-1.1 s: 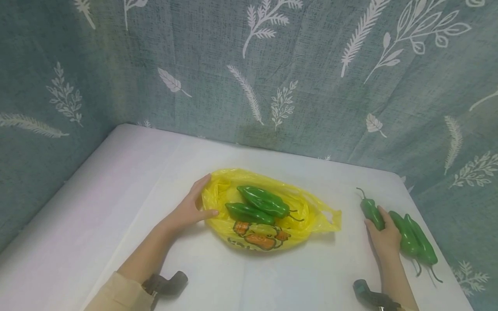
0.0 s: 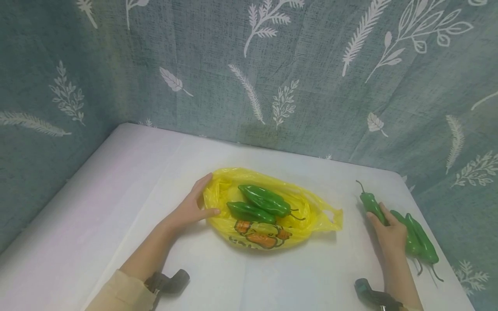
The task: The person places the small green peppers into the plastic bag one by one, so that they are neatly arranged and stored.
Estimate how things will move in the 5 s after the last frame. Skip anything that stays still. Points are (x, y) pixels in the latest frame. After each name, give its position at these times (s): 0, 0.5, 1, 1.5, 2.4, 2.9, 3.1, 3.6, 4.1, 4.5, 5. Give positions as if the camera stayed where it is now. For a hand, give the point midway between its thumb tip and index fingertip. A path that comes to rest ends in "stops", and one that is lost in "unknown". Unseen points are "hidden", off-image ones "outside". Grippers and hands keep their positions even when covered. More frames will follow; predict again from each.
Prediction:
green pepper: (373, 208) (374, 204) (383, 200) (384, 196) (380, 193) (369, 192) (366, 190) (354, 187) (336, 184) (314, 186) (285, 190)
right hand: (370, 207) (369, 203) (378, 197) (379, 194) (373, 191) (364, 191) (360, 191) (347, 189) (331, 190) (310, 190) (279, 193)

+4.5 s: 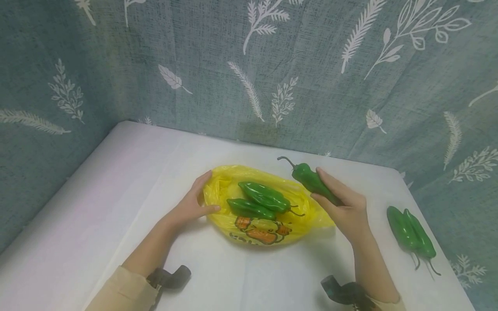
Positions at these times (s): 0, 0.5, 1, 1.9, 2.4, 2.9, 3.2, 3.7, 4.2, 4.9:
green pepper: (314, 182) (285, 187) (262, 195) (252, 198) (254, 198) (260, 199) stops
right hand: (309, 187) (279, 190) (262, 200) (247, 198) (256, 195) (269, 189) (278, 189) (295, 189) (315, 191) (348, 193)

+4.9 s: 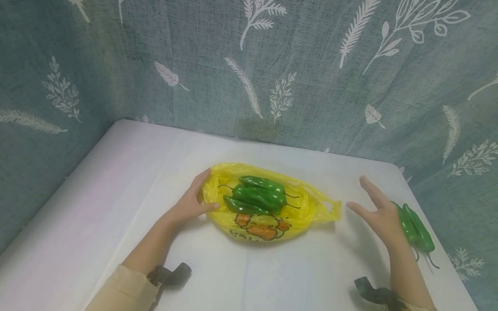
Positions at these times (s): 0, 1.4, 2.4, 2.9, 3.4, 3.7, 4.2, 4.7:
green pepper: (406, 225) (406, 225) (406, 225) (397, 217) (395, 217) (394, 216) (384, 214) (380, 210)
right hand: (347, 189) (393, 201) (397, 211) (387, 215) (388, 215) (388, 215) (377, 213) (373, 208)

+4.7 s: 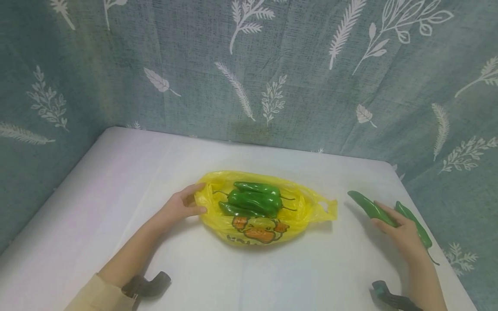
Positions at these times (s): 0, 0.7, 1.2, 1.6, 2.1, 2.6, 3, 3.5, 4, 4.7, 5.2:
green pepper: (373, 210) (362, 203) (342, 194) (323, 188) (298, 183) (273, 182) (260, 187) stops
right hand: (367, 207) (357, 203) (336, 194) (317, 189) (293, 184) (267, 184) (254, 190) (253, 191) (259, 186) (289, 184) (316, 186)

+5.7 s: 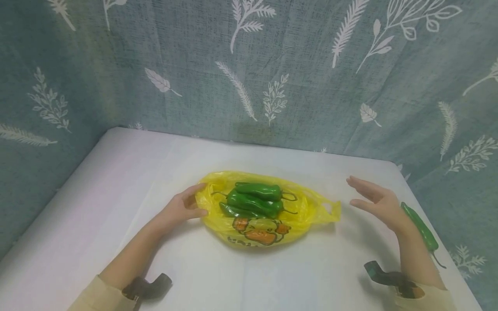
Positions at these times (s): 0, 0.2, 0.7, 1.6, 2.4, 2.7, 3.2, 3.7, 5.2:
green pepper: (421, 227) (421, 227) (421, 227) (421, 227) (420, 227) (417, 227) (404, 222) (398, 214) (346, 194)
right hand: (342, 188) (352, 191) (382, 203) (417, 225) (414, 226) (411, 225) (397, 220) (392, 213) (342, 194)

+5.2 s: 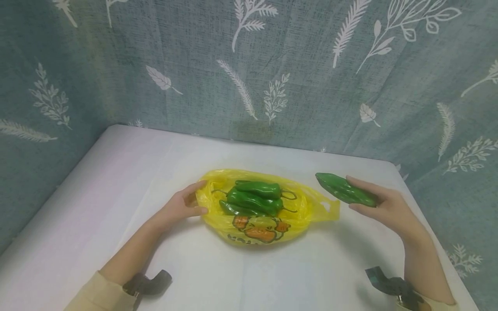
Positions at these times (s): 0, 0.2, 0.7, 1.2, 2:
green pepper: (347, 191) (334, 187) (300, 185) (259, 200) (241, 200)
right hand: (341, 193) (329, 190) (297, 189) (258, 204) (238, 202)

